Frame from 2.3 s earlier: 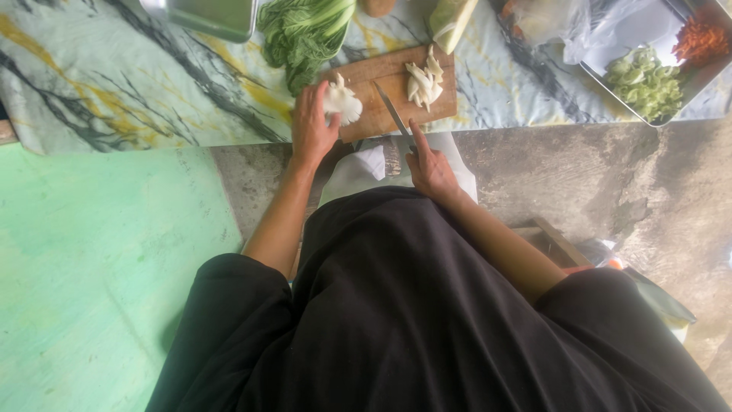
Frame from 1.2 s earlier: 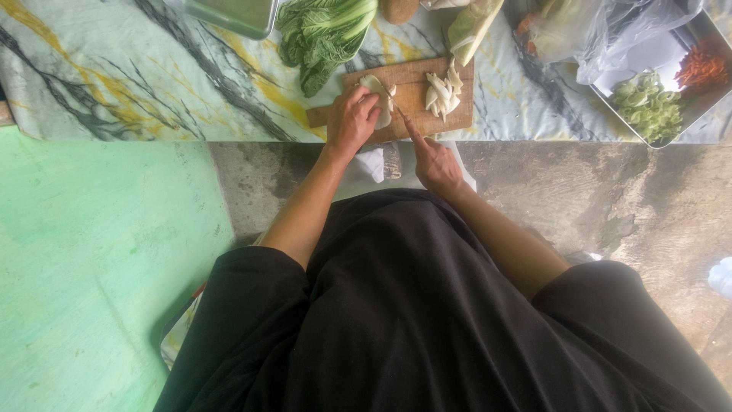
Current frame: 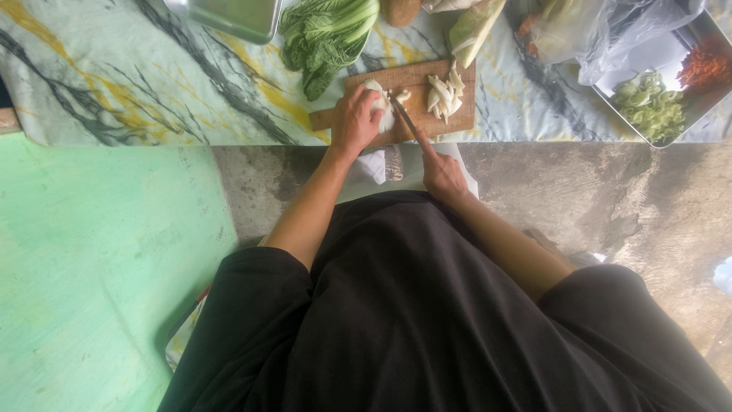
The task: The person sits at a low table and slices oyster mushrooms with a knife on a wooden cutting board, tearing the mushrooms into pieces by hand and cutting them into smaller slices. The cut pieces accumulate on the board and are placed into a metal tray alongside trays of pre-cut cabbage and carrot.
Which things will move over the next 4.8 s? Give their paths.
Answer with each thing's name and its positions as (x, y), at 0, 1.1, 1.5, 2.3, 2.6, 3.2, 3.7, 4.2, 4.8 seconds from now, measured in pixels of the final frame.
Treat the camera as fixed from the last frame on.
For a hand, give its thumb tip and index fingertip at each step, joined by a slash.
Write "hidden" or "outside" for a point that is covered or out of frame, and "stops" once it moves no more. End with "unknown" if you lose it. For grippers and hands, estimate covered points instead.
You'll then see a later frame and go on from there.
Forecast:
kitchen knife with black handle: (408, 121) (478, 134) (527, 139) (570, 140) (569, 132) (561, 143) (599, 140) (682, 71) (521, 66)
small mushroom stem end: (404, 96) (403, 91) (507, 37) hidden hidden hidden hidden hidden hidden
left hand: (382, 112)/(377, 97) (404, 93)/(405, 89) (505, 47)/(509, 38) (601, 3)/outside (601, 22)/outside (618, 18)/outside (624, 29)/(658, 10) (564, 93)/(611, 137) (425, 130)/(436, 105)
right hand: (428, 155)/(424, 126) (473, 173)/(490, 140) (506, 176)/(541, 147) (539, 172)/(585, 149) (538, 166)/(585, 141) (531, 174)/(577, 151) (577, 166)/(575, 133) (655, 173)/(607, 66) (526, 118)/(480, 97)

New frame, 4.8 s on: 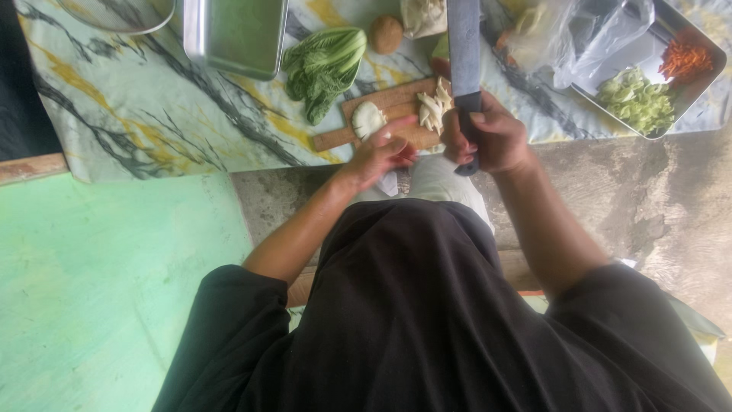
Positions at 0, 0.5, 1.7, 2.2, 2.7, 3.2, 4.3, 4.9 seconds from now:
kitchen knife with black handle: (465, 74) (424, 143) (427, 142) (434, 141) (425, 141) (419, 128) (405, 130) (403, 126)
white oyster mushroom: (368, 119) (368, 119) (391, 109) (392, 102) (398, 113) (392, 113) (393, 106) (393, 102)
left hand: (404, 139)/(416, 118) (356, 150)/(352, 130) (386, 135)/(383, 114) (385, 106)/(389, 95) (387, 120)/(387, 103) (376, 120)/(386, 111) (381, 121)/(377, 106) (379, 111)/(379, 101)
right hand: (475, 116)/(439, 103) (422, 178)/(432, 142) (426, 176)/(437, 140) (431, 177)/(442, 141) (427, 168)/(436, 133) (428, 156)/(427, 122) (417, 164)/(414, 130) (417, 156)/(411, 123)

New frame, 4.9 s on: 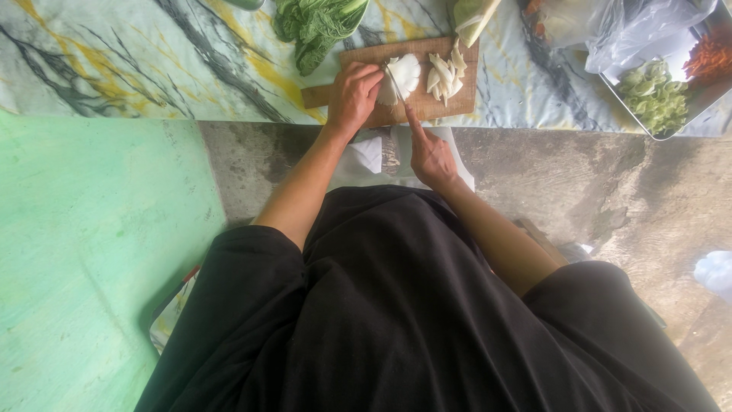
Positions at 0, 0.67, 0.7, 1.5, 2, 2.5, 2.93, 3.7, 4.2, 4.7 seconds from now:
kitchen knife with black handle: (404, 103) (405, 97) (405, 96) (413, 85) (404, 93) (402, 93) (400, 93) (399, 95) (393, 100) (398, 93)
white oyster mushroom: (400, 78) (405, 70) (405, 70) (398, 71) (401, 68) (403, 69) (403, 69) stops
left hand: (379, 82)/(381, 71) (384, 87)/(384, 67) (384, 87)/(384, 66) (380, 74)/(372, 53) (382, 69)/(378, 54) (380, 72)/(376, 66) (381, 73)/(376, 66) (376, 66)/(371, 64) (369, 80)/(363, 82) (368, 76)/(363, 78)
right hand: (415, 138)/(414, 102) (420, 137)/(415, 96) (420, 136)/(416, 96) (423, 129)/(424, 89) (409, 131)/(412, 89) (407, 133)/(411, 91) (407, 134)/(408, 91) (413, 140)/(411, 100) (402, 140)/(405, 101) (406, 132)/(409, 93)

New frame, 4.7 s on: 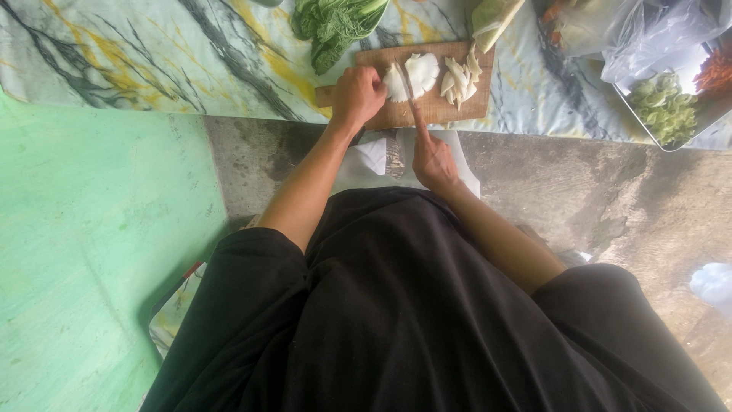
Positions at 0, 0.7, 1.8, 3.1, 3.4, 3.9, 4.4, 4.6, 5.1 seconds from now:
kitchen knife with black handle: (412, 101) (404, 105) (399, 103) (434, 117) (446, 125) (484, 113) (497, 116) (498, 114) (488, 109)
white oyster mushroom: (421, 73) (421, 73) (421, 73) (421, 73) (421, 73) (434, 75) (448, 57) (457, 59) (440, 67)
white mushroom stalk piece: hidden hidden hidden (391, 89) (398, 94) (408, 96) (419, 98) (419, 98) (406, 97)
left hand: (382, 84)/(377, 84) (387, 87)/(383, 70) (389, 84)/(384, 79) (397, 93)/(396, 71) (402, 101)/(393, 88) (443, 80)/(445, 75) (450, 63)/(467, 32) (459, 72)/(465, 37) (470, 72)/(467, 71)
right hand: (417, 140)/(422, 102) (410, 146)/(414, 108) (408, 147)/(409, 107) (435, 156)/(449, 119) (443, 157)/(460, 121) (473, 151)/(498, 117) (484, 152)/(511, 119) (485, 151)/(512, 118) (478, 149)/(502, 117)

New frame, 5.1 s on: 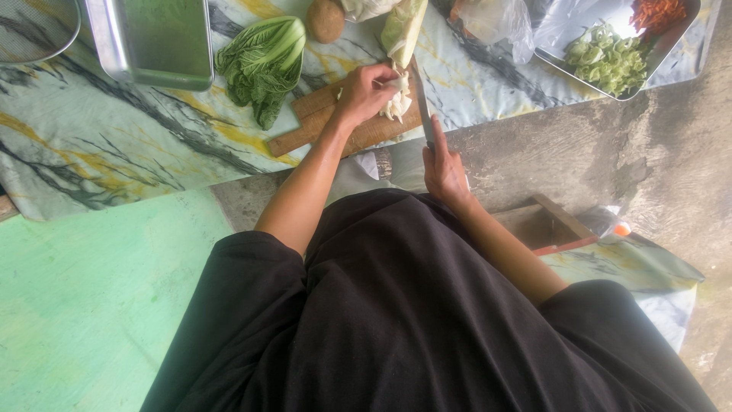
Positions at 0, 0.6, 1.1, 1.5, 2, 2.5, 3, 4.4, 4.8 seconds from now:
kitchen knife with black handle: (424, 112) (358, 141) (357, 140) (352, 132) (357, 139) (395, 138) (420, 138) (421, 119) (411, 126)
white oyster mushroom: (371, 87) (358, 100) (358, 100) (358, 100) (358, 100) (358, 100) hidden (359, 109) (364, 114)
white mushroom stalk piece: (349, 122) (335, 125) (325, 131) (324, 131) (322, 130) (331, 120) (386, 61) hidden hidden
left hand: (399, 83)/(398, 81) (337, 129)/(330, 127) (335, 126)/(331, 126) (334, 126)/(331, 124) (324, 125)/(319, 115) (337, 120)/(330, 94) (389, 80)/(391, 44) (357, 112)/(357, 81) (361, 118)/(366, 71)
right hand: (428, 151)/(439, 117) (384, 167)/(366, 139) (384, 166)/(361, 138) (381, 159)/(361, 130) (374, 162)/(363, 132) (410, 173)/(408, 141) (427, 175)/(432, 142) (427, 163)/(435, 125) (417, 165)/(423, 127)

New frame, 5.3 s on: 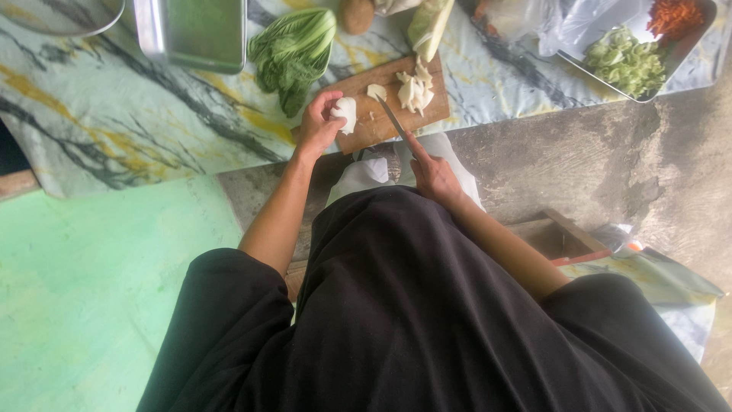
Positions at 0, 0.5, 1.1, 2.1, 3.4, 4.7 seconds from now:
kitchen knife with black handle: (397, 126) (408, 113) (381, 127) (375, 123) (390, 124) (407, 117)
white oyster mushroom: (344, 113) (364, 108) (359, 113) (363, 105) (373, 105) (371, 99)
left hand: (345, 119)/(343, 94) (358, 106)/(353, 98) (359, 121)/(341, 107) (365, 128)/(361, 121) (371, 114)/(368, 108) (373, 112)/(367, 105)
right hand: (413, 165)/(413, 129) (421, 146)/(417, 112) (398, 164)/(392, 129) (404, 152)/(385, 122) (412, 162)/(401, 125) (421, 151)/(419, 119)

